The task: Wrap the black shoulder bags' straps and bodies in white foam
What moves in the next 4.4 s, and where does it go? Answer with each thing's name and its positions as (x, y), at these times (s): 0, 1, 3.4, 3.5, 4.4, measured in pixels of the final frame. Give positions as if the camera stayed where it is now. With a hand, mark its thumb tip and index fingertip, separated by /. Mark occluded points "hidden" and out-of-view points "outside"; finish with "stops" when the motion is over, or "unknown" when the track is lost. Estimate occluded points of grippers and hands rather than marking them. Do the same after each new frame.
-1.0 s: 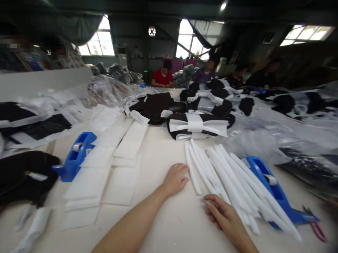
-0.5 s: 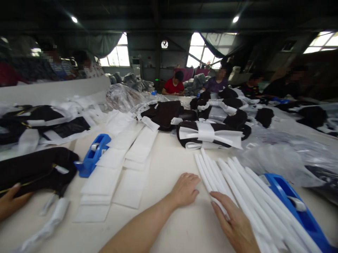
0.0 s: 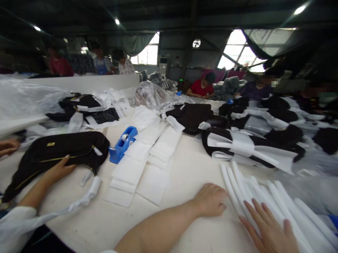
white foam tube: (232, 193) (237, 202) stops
left hand: (224, 206)/(227, 198) (240, 211)/(241, 199) (212, 203)/(211, 202) (195, 181)/(200, 189) (204, 189)/(202, 175)

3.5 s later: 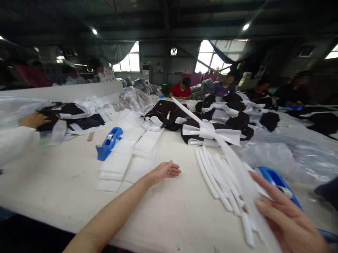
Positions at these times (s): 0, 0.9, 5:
long white foam strip: hidden (179, 180) (173, 220)
black shoulder bag with gold zippers: (166, 115) (166, 115) (268, 114)
left hand: (173, 161)/(178, 168) (182, 169)/(182, 160) (173, 134)/(176, 137)

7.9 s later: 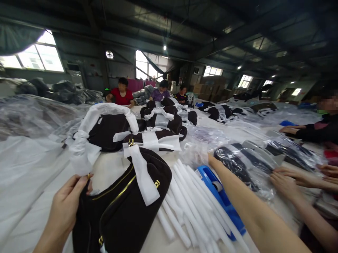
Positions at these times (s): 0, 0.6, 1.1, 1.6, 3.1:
left hand: (90, 175)/(90, 179) (94, 176)/(94, 179) (94, 177)/(95, 178) (96, 178)/(97, 178) (97, 179)/(98, 179)

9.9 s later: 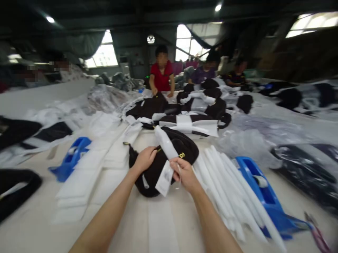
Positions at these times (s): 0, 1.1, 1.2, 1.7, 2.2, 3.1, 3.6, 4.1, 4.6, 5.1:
black shoulder bag with gold zippers: (165, 162) (134, 174) (134, 174) (134, 174) (154, 168) (150, 163) (154, 166) (146, 167) (139, 166) (136, 167)
white barcode hang tag: (165, 179) (148, 193) (150, 194) (166, 197) hidden hidden hidden (148, 169) (141, 157) (140, 158)
left hand: (162, 152)/(161, 148) (146, 192)/(145, 197) (146, 195)/(144, 200) (155, 202)/(158, 205) (125, 160)/(123, 156) (127, 159)/(126, 156) (126, 149)/(127, 150) (124, 144)/(126, 140) (125, 144)/(127, 143) (126, 146)/(121, 145)
right hand: (167, 162)/(165, 166) (152, 180)/(155, 174) (153, 177)/(156, 175) (189, 139)/(196, 143) (184, 151)/(183, 140) (190, 131)/(187, 120) (161, 133)/(166, 130) (133, 143)/(135, 144) (126, 141)/(129, 138) (125, 143)/(127, 137)

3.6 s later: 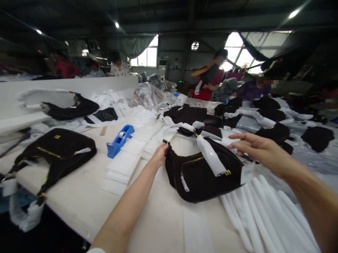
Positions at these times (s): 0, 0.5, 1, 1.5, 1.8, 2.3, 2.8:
black shoulder bag with gold zippers: (203, 172) (199, 171) (193, 167) (191, 167) (193, 168) (193, 168) (190, 166)
white barcode hang tag: hidden (197, 172) (185, 158) (183, 159) (184, 159) (183, 156) (180, 153)
left hand: (170, 145)/(170, 146) (171, 140)/(172, 137) (171, 141)/(173, 140) (172, 143)/(168, 140) (171, 142)/(168, 141) (169, 142)/(167, 143) (161, 137)/(160, 139)
right hand: (231, 144)/(228, 141) (184, 142)/(185, 144) (173, 138)/(175, 137) (171, 140)/(172, 134) (172, 140)/(172, 137) (174, 141)/(173, 138) (164, 139)/(163, 139)

